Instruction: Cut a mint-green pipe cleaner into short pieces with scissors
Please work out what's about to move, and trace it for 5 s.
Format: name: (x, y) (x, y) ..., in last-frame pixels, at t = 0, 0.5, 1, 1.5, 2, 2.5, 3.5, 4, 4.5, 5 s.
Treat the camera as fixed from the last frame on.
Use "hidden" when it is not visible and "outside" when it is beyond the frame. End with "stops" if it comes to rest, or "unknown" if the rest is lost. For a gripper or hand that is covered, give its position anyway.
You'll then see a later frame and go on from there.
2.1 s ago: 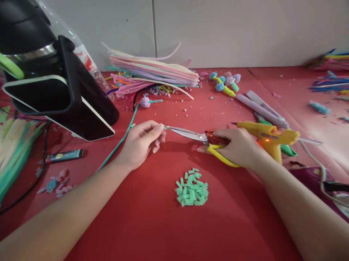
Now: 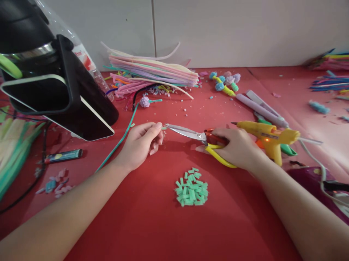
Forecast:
short mint-green pipe cleaner piece: (164, 128) (163, 127) (152, 131) (139, 134) (139, 134) (139, 134) hidden hidden hidden hidden
short mint-green pipe cleaner piece: hidden hidden hidden hidden (181, 183) (185, 154) (161, 126) stops

